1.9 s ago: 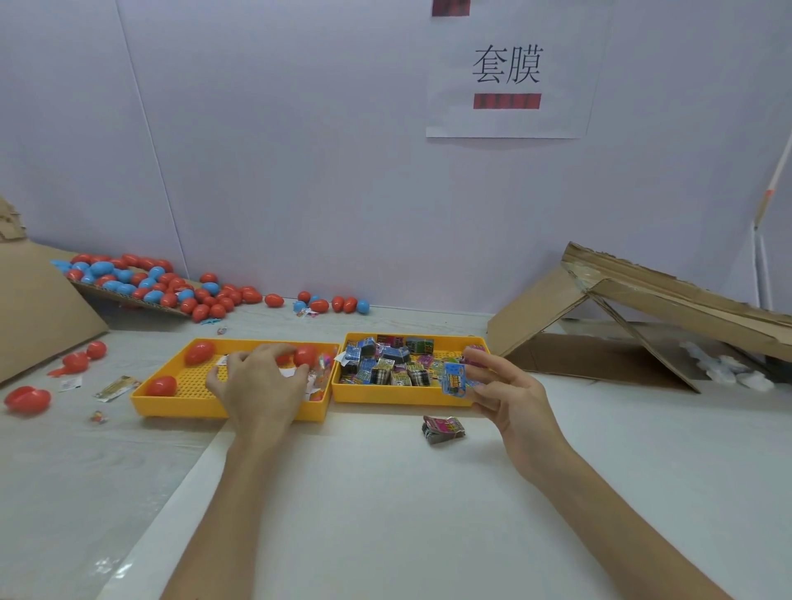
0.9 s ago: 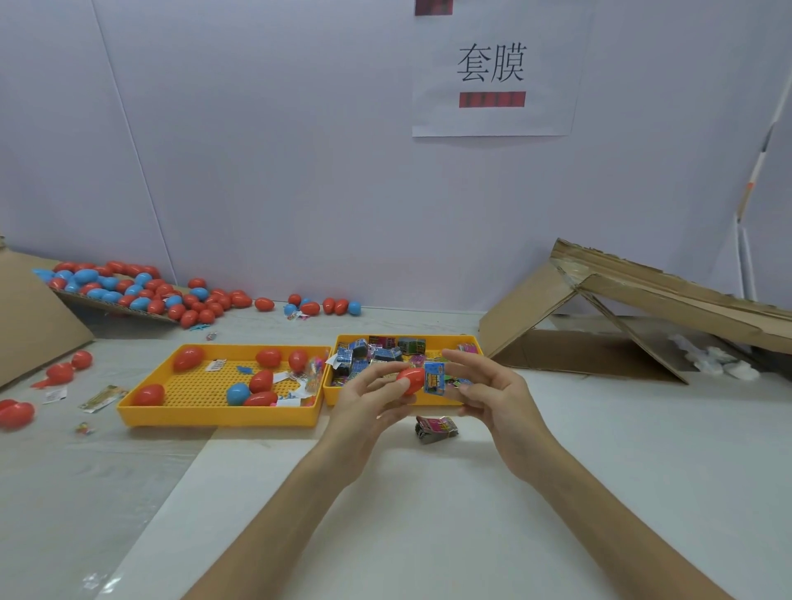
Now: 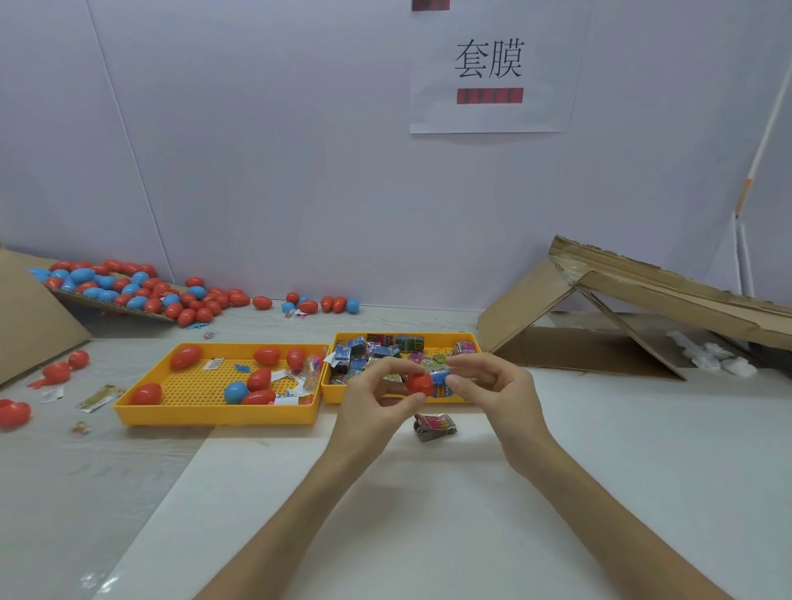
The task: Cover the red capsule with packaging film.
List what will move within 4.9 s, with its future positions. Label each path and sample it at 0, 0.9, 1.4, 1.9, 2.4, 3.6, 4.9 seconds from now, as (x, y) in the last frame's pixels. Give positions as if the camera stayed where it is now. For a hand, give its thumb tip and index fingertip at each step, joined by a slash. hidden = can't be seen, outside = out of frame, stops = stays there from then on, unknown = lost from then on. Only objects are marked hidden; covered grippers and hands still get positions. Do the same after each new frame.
left hand: (428, 393)/(428, 369) (426, 390)/(428, 374) (420, 389)/(423, 380) (417, 383)/(420, 370) (424, 379)/(434, 372) (422, 380)/(434, 366) (420, 374)/(437, 366)
right hand: (446, 378)/(448, 362) (440, 386)/(443, 370) (432, 395)/(435, 372) (424, 399)/(433, 359) (425, 406)/(427, 363) (435, 385)/(428, 376) (431, 390)/(428, 373)

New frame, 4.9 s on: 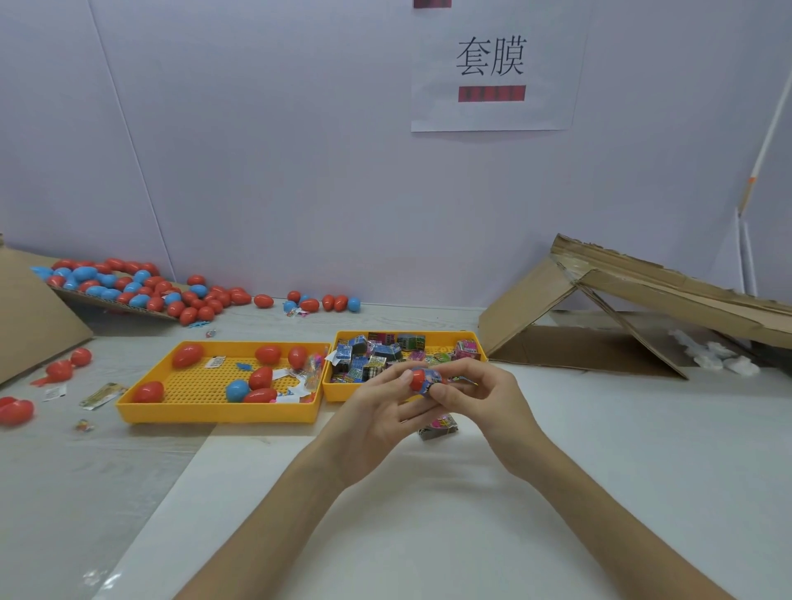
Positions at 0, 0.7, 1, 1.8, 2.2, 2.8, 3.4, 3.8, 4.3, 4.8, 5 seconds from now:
red plastic egg capsule: (423, 381) (424, 378) (427, 380) (426, 374) (427, 380) (426, 383) (429, 385) (429, 385) (434, 390) (450, 324) (580, 218)
blue printed film sleeve: (428, 382) (424, 378) (424, 380) (424, 374) (424, 379) (420, 380) (425, 384) (428, 387) (432, 390) (448, 319) (587, 215)
left hand: (421, 372)/(439, 364) (412, 371)/(431, 360) (411, 371)/(420, 373) (412, 376)/(417, 367) (409, 373)/(415, 366) (425, 383)/(427, 361) (427, 381)/(431, 368) (430, 378)/(434, 365) (426, 374)/(426, 372) (402, 374)/(408, 377) (401, 374)/(406, 377)
right hand: (432, 388)/(429, 372) (426, 392)/(430, 367) (429, 395)/(434, 368) (432, 389)/(434, 366) (430, 397)/(433, 360) (430, 395)/(427, 363) (430, 399)/(434, 380) (426, 397)/(438, 378) (426, 400)/(426, 376) (454, 323)/(446, 321) (565, 224)/(543, 235)

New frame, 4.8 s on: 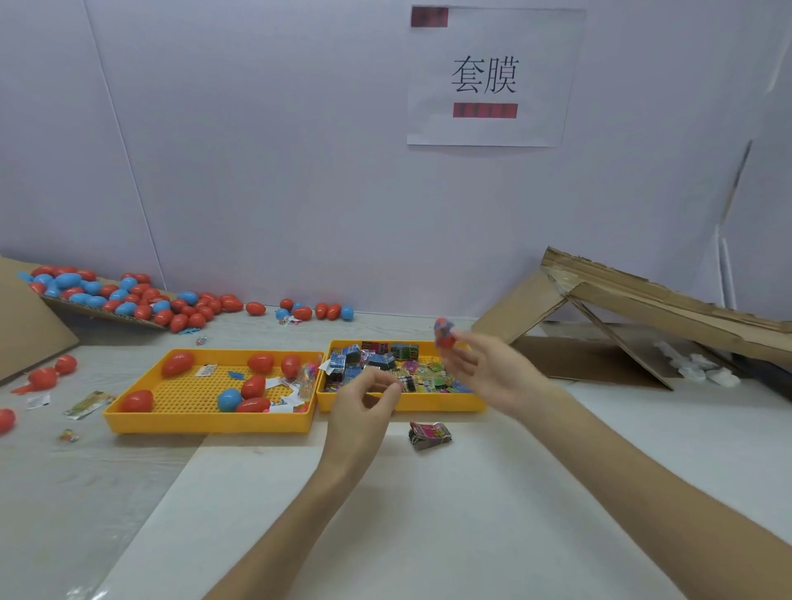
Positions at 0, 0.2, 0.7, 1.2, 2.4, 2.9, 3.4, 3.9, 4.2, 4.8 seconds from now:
red plastic egg capsule: (444, 334) (571, 233) hidden hidden hidden hidden hidden hidden hidden hidden
blue printed film sleeve: (443, 329) (577, 230) hidden hidden hidden hidden hidden hidden hidden hidden
red plastic egg capsule: (254, 387) (254, 387) (254, 387) (262, 385) (403, 429) (403, 431) (399, 423) (393, 411) stops
pink printed film sleeve: hidden hidden (423, 429) (431, 430) (422, 432) (420, 437) (434, 404) stops
left hand: (397, 384)/(403, 387) (396, 384)/(401, 387) (338, 372)/(350, 363) (260, 398)/(268, 375) (441, 452)/(435, 425) (440, 450)/(434, 426) (445, 443)/(436, 416) (424, 410)/(423, 412) (429, 407)/(420, 409) (432, 404)/(421, 404)
right hand: (448, 333)/(441, 332) (557, 239)/(535, 248) (431, 428)/(425, 430) (425, 439)/(416, 430) (437, 433)/(429, 433) (431, 436)/(423, 440) (441, 400)/(437, 392) (432, 405)/(435, 385) (425, 405)/(430, 388) (432, 410)/(429, 387)

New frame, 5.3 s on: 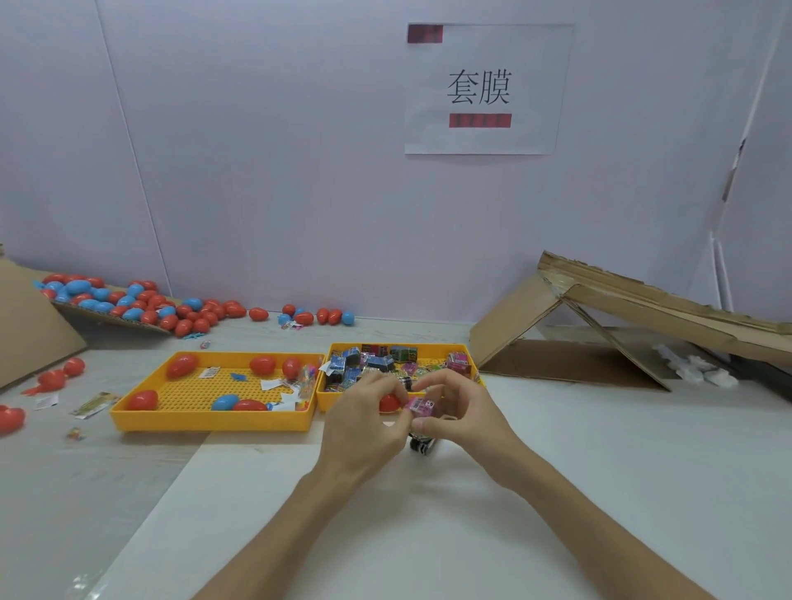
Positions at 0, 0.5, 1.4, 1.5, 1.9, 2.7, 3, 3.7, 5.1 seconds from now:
red plastic egg capsule: (390, 403) (388, 399) (396, 405) (396, 406) (398, 415) (410, 414) (424, 414) (420, 392) (419, 396)
pink printed film sleeve: (421, 407) (416, 399) (433, 393) (431, 392) (432, 399) (435, 389) (444, 384) (466, 370) (436, 383)
left hand: (410, 407)/(409, 406) (431, 403)/(413, 397) (434, 403)/(431, 406) (434, 402)/(431, 409) (433, 408)/(436, 418) (417, 407)/(439, 400) (420, 412)/(444, 396) (410, 380)/(429, 373) (413, 380)/(428, 377)
right hand: (409, 424)/(410, 391) (428, 406)/(420, 385) (437, 392)/(442, 400) (436, 390)/(442, 398) (436, 393)/(446, 395) (440, 387)/(442, 382) (448, 378)/(446, 372) (477, 361)/(470, 356) (440, 386)/(441, 367)

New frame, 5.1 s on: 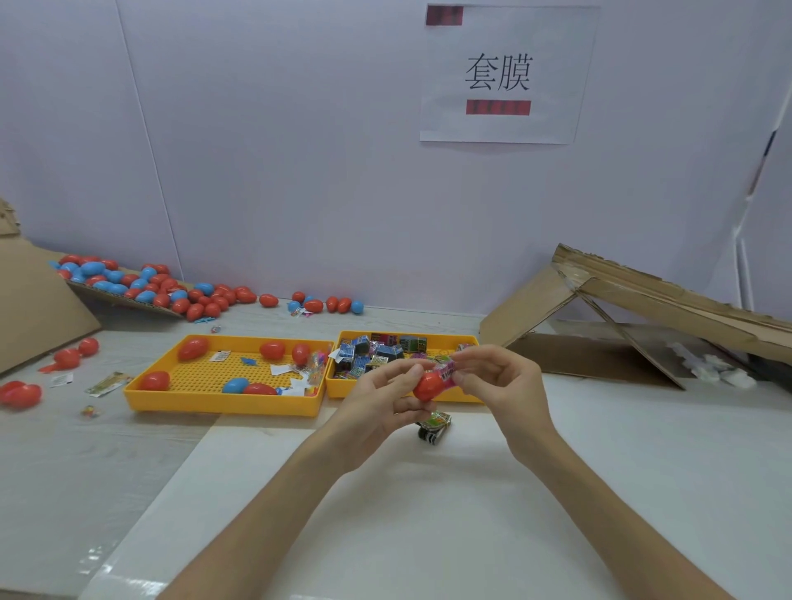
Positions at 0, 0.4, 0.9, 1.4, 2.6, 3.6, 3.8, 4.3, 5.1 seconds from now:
pink printed film sleeve: (447, 372) (437, 378) (432, 383) (429, 383) (433, 365) (424, 364) stops
left hand: (423, 368)/(438, 366) (421, 370)/(433, 372) (418, 372)/(426, 374) (418, 371)/(423, 377) (424, 373)/(428, 359) (426, 377)/(426, 361) (425, 374)/(436, 368) (420, 360)/(443, 363) (422, 359)/(447, 371)
right hand: (451, 376)/(452, 357) (442, 382)/(446, 366) (442, 381)/(445, 369) (435, 380)/(442, 373) (441, 377)/(444, 356) (436, 382)/(434, 352) (435, 382)/(434, 350) (433, 389)/(435, 359) (438, 387)/(441, 361)

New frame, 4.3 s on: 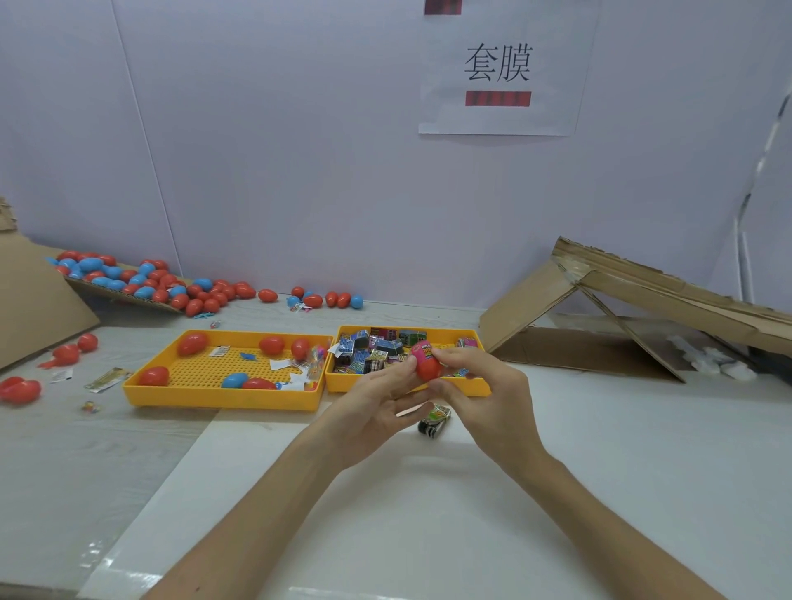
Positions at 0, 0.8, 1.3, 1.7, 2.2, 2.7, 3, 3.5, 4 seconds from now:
pink printed film sleeve: (423, 354) (427, 355) (426, 353) (425, 351) (433, 371) (427, 370) stops
left hand: (419, 353)/(443, 357) (422, 353)/(447, 365) (422, 352)/(450, 362) (421, 353)/(446, 361) (434, 372)/(443, 375) (421, 365)/(438, 359) (422, 365)/(436, 356) (419, 366)/(430, 352) (418, 364)/(416, 354)
right hand: (433, 383)/(434, 353) (438, 381)/(441, 355) (437, 380)/(440, 350) (434, 377)/(436, 343) (446, 368)/(427, 343) (441, 369)/(438, 360) (440, 371)/(439, 364) stops

